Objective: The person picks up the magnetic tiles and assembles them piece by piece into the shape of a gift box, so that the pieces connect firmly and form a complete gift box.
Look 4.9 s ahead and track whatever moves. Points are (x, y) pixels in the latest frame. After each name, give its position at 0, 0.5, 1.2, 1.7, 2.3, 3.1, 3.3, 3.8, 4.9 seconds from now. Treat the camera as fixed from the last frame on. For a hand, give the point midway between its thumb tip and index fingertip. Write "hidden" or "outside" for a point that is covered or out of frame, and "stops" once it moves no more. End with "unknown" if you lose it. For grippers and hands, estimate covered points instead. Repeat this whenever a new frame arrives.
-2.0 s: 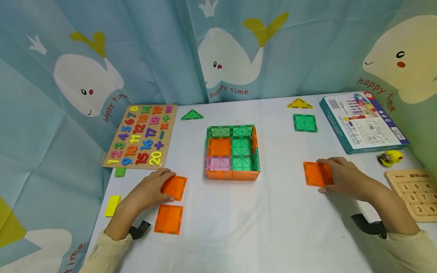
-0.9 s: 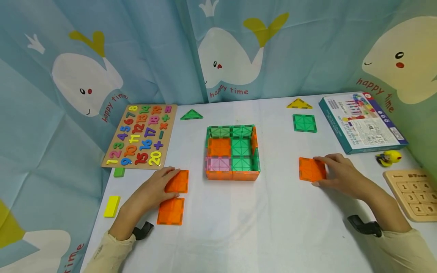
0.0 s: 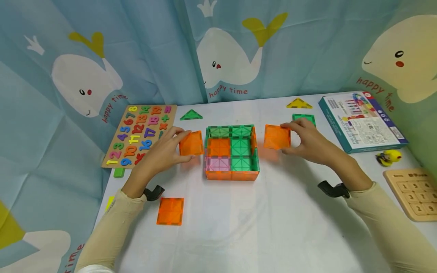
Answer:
orange square magnetic tile: (191, 144) (219, 138) stops
orange square magnetic tile: (277, 137) (249, 135) (243, 136) stops
orange square magnetic tile: (171, 211) (171, 211) (171, 211) (171, 211) (171, 211) (171, 211) (171, 211) (173, 206) (216, 159)
green square magnetic tile: (305, 120) (305, 120) (305, 120) (305, 120) (305, 120) (304, 123) (304, 122) (304, 127) (258, 153)
left hand: (201, 145) (229, 138) (230, 137) (230, 136) (210, 133) (183, 204) (183, 209) (185, 206) (225, 160)
right hand: (290, 139) (261, 135) (253, 137) (253, 136) (272, 128) (314, 121) (312, 122) (314, 128) (267, 155)

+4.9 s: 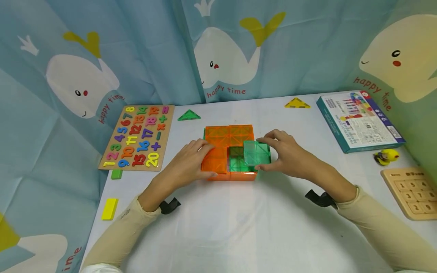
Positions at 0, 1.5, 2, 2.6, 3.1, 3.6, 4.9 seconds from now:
green square magnetic tile: (257, 153) (243, 160) stops
green triangular magnetic tile: (189, 116) (189, 116) (189, 116) (191, 114) (190, 115) (185, 121) (216, 144)
yellow triangular magnetic tile: (297, 104) (297, 104) (297, 104) (295, 103) (294, 104) (295, 107) (244, 143)
left hand: (223, 161) (225, 156) (204, 122) (199, 113) (198, 115) (190, 120) (222, 144)
right hand: (265, 155) (254, 158) (286, 115) (308, 102) (307, 105) (308, 105) (257, 147)

